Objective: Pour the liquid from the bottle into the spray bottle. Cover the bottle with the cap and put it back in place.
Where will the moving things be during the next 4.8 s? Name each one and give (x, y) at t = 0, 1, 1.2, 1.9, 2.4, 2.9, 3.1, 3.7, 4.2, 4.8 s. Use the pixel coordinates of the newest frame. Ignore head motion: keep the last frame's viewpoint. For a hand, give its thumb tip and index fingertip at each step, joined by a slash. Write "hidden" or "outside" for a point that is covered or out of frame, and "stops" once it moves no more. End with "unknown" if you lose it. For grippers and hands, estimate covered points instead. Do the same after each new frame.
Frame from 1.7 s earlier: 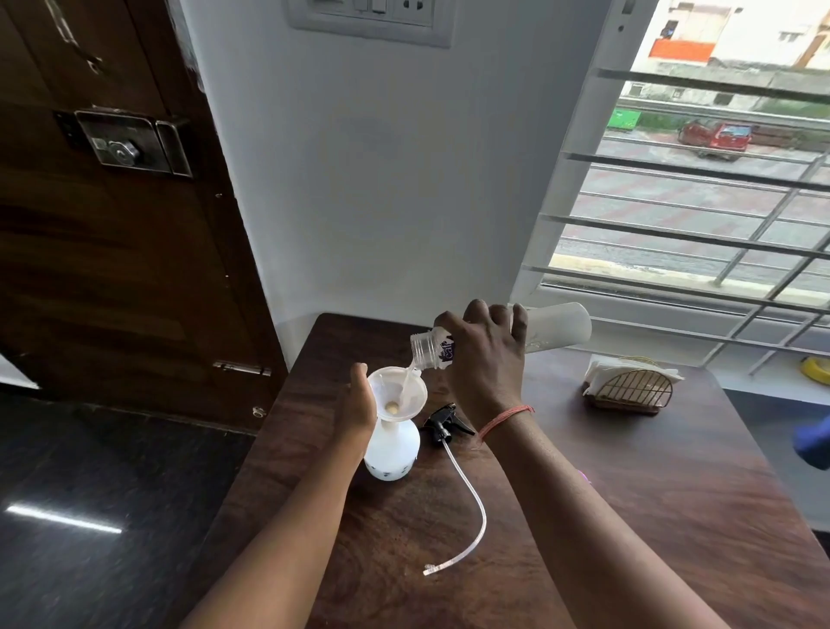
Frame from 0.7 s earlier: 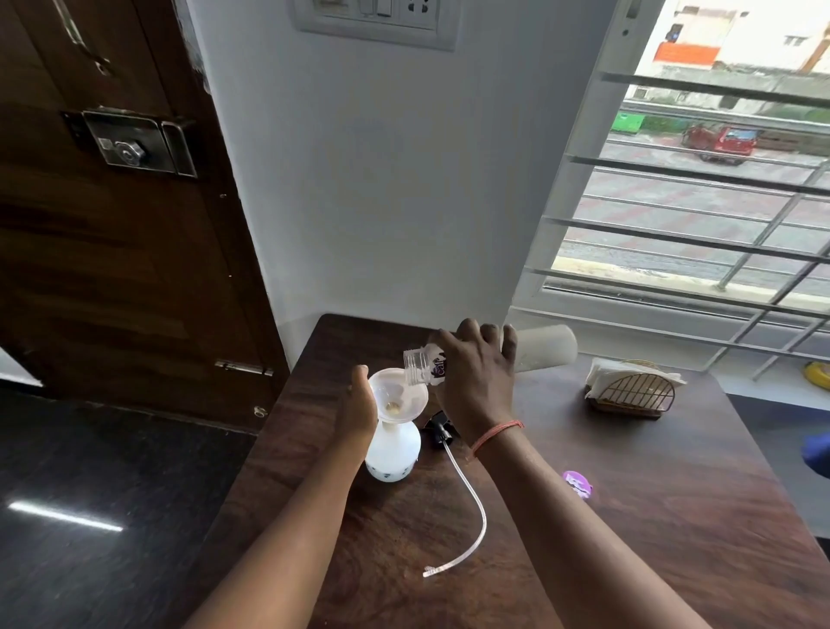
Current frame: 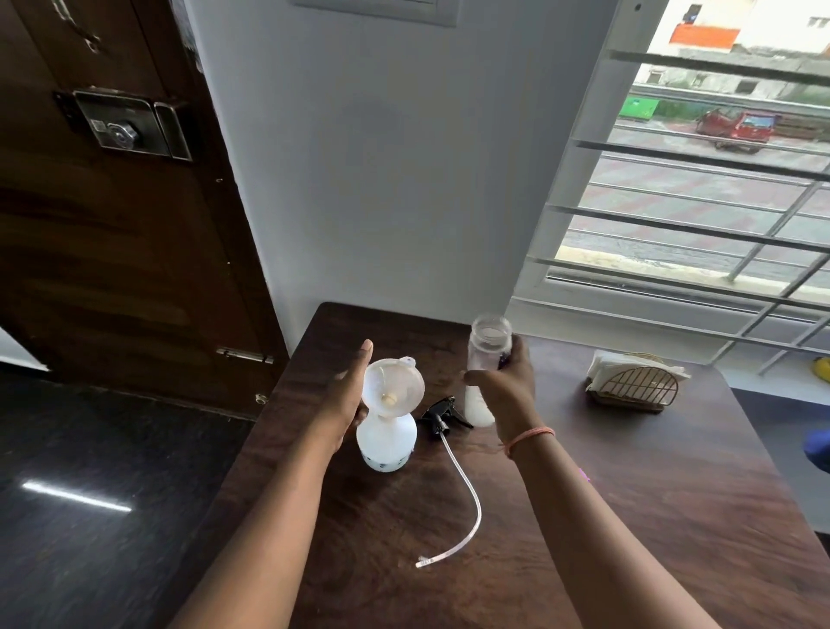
clear plastic bottle: (485, 370) (540, 410) (540, 407) (551, 418) (558, 419) (560, 418) (558, 415) (546, 417) (552, 414) (580, 374)
purple bottle cap: (585, 476) (576, 473) (575, 473) (551, 383) (524, 377) (528, 385) (524, 375) (530, 385) (540, 385) (572, 351)
left hand: (373, 339)/(384, 382) (566, 416)/(531, 364) (549, 406)/(521, 388) (556, 398)/(527, 374) (567, 401)/(534, 385) (564, 399)/(527, 377) (562, 394)/(526, 378) (539, 405)/(531, 401) (556, 402)/(526, 381) (603, 374)/(567, 346)
right hand: (456, 375)/(486, 340) (512, 443)/(511, 401) (552, 481)/(558, 452) (544, 395)/(530, 365) (520, 388)/(520, 366) (545, 361)/(535, 353) (557, 348)/(554, 331) (517, 403)/(517, 370) (531, 404)/(522, 362) (539, 411)/(536, 379)

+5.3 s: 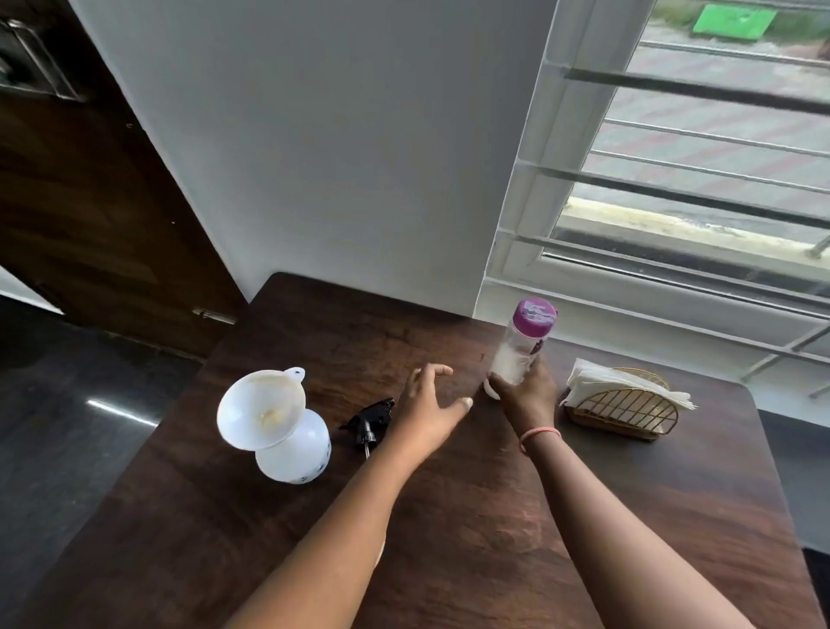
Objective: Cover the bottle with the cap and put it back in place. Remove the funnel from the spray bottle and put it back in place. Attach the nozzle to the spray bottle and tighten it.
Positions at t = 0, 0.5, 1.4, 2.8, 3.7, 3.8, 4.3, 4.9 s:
clear plastic bottle: (515, 357) (513, 362) (496, 371) stops
purple bottle cap: (534, 315) (536, 320) (520, 327) stops
white funnel: (262, 409) (262, 409) (206, 417) outside stops
white spray bottle: (297, 451) (297, 451) (289, 458) (309, 448) (276, 460) stops
black spray nozzle with tube: (370, 423) (370, 423) (370, 423) (370, 423) (326, 377) (297, 343) (227, 268) (122, 211)
left hand: (468, 396)/(451, 370) (466, 374)/(456, 351) (287, 465)/(292, 413) (320, 441)/(310, 418) (263, 371)/(271, 343) (264, 352)/(262, 326) (192, 285)/(190, 274) (36, 223)/(38, 199)
right hand: (490, 377)/(517, 357) (480, 406)/(522, 373) (299, 396)/(301, 409) (415, 462)/(429, 490) (397, 410)/(384, 389) (377, 389)/(355, 373) (324, 378)/(319, 375) (300, 387)/(282, 380)

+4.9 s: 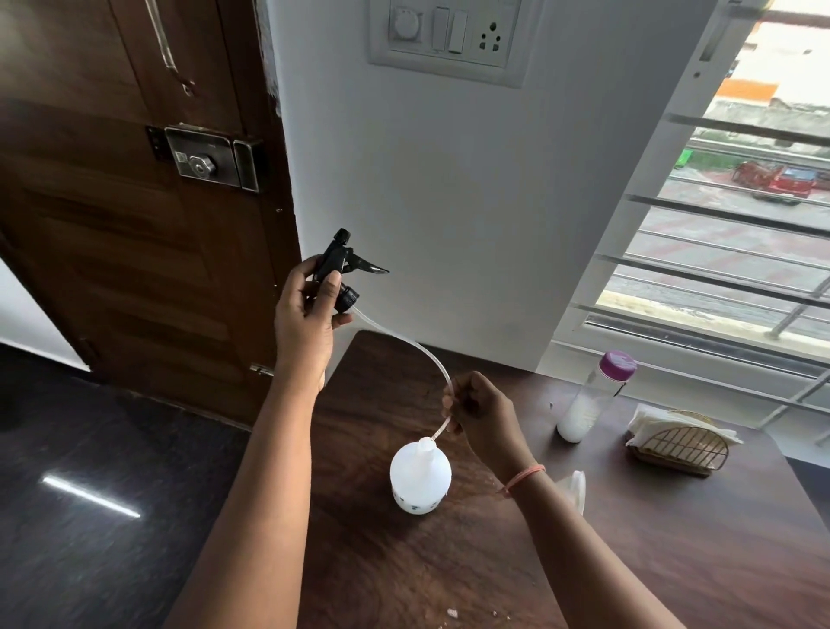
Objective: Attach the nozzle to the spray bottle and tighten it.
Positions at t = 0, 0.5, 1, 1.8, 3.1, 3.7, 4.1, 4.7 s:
white spray bottle: (420, 477) (420, 477) (416, 481) (419, 483) (440, 488) (445, 507) (462, 479) (466, 495)
black spray nozzle with tube: (338, 270) (379, 314) (420, 383) (427, 426) (443, 442) (453, 463) (466, 432) (463, 442)
left hand: (334, 274)/(327, 258) (376, 318)/(376, 301) (425, 389)/(422, 370) (441, 442)/(435, 433) (442, 507)/(443, 445) (459, 517)/(459, 453) (490, 489)/(449, 438) (472, 468)/(463, 452)
right hand: (457, 409)/(452, 400) (427, 448)/(449, 448) (420, 466)/(426, 446) (430, 476)/(437, 437) (442, 449)/(442, 430) (449, 479)/(438, 452) (460, 439)/(471, 429) (461, 448)/(466, 442)

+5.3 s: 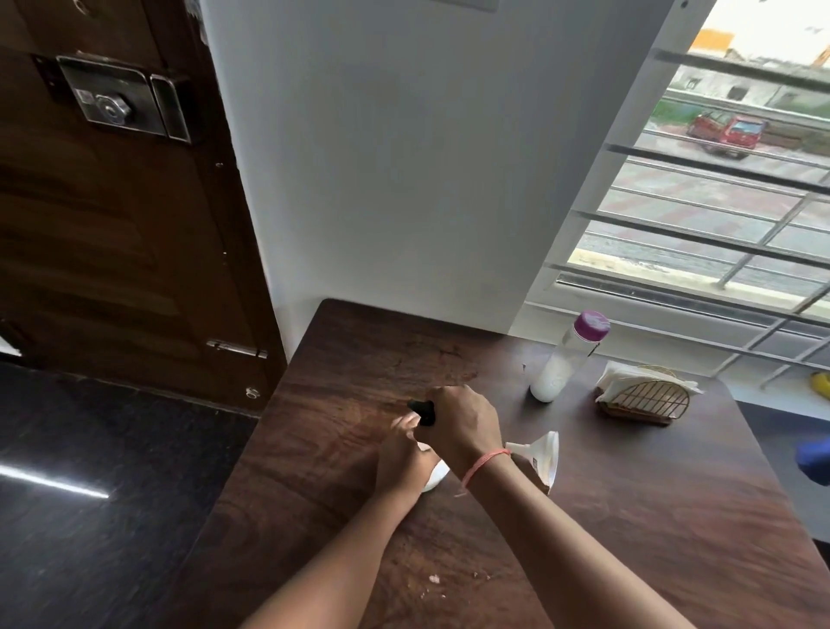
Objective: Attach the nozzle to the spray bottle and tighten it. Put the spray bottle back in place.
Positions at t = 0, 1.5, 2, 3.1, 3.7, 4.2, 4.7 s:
white funnel: (541, 455) (477, 361) stops
white spray bottle: (432, 467) (412, 371) (449, 404) outside outside outside (497, 511)
black spray nozzle with tube: (423, 411) (416, 326) (466, 364) outside outside outside (546, 454)
left hand: (439, 440)/(432, 432) (425, 353)/(422, 341) (472, 390)/(460, 374) outside outside outside (538, 528)/(511, 463)
right hand: (422, 423)/(427, 413) (470, 384)/(473, 380) (458, 413)/(476, 369) outside outside outside (498, 456)/(515, 433)

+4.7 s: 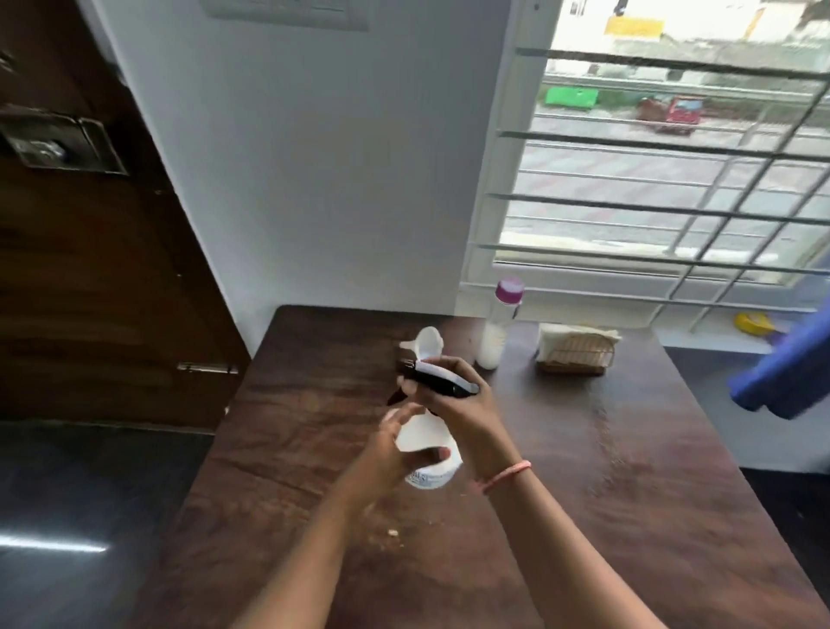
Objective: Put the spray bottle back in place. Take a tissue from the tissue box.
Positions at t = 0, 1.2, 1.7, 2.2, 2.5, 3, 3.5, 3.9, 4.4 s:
white spray bottle: (428, 450) (342, 340) stops
black spray nozzle with tube: (436, 380) (333, 304) (326, 301) stops
left hand: (454, 452)/(435, 408) (359, 329)/(317, 325) (488, 371)/(497, 361) (550, 346)/(546, 339) (550, 340)/(542, 336) (541, 336)/(541, 339) (544, 332)/(541, 332) (552, 324)/(549, 325) (549, 323)/(543, 318)
right hand: (405, 392)/(422, 374) (438, 381)/(448, 377) (560, 355)/(561, 342) (578, 359)/(575, 327) (580, 354)/(577, 324) (586, 353)/(578, 326) (588, 352)/(577, 328) (586, 352)/(576, 329) (586, 346)/(579, 322)

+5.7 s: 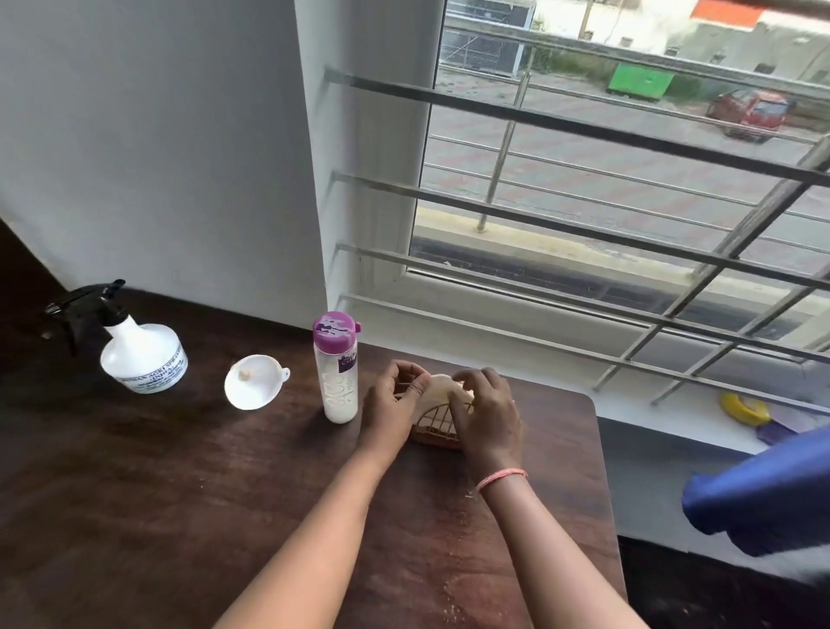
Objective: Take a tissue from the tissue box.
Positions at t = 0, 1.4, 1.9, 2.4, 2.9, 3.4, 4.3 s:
left hand: (426, 376)/(423, 375) (416, 389)/(417, 376) (412, 384)/(413, 382) (412, 396)/(414, 388) (417, 395)/(414, 381) (422, 390)/(421, 388) (420, 405)/(427, 390)
right hand: (453, 394)/(455, 385) (449, 415)/(441, 402) (443, 399)/(443, 390) (444, 396)/(443, 388) (450, 395)/(444, 390) (462, 392)/(456, 388) (438, 396)/(435, 391)

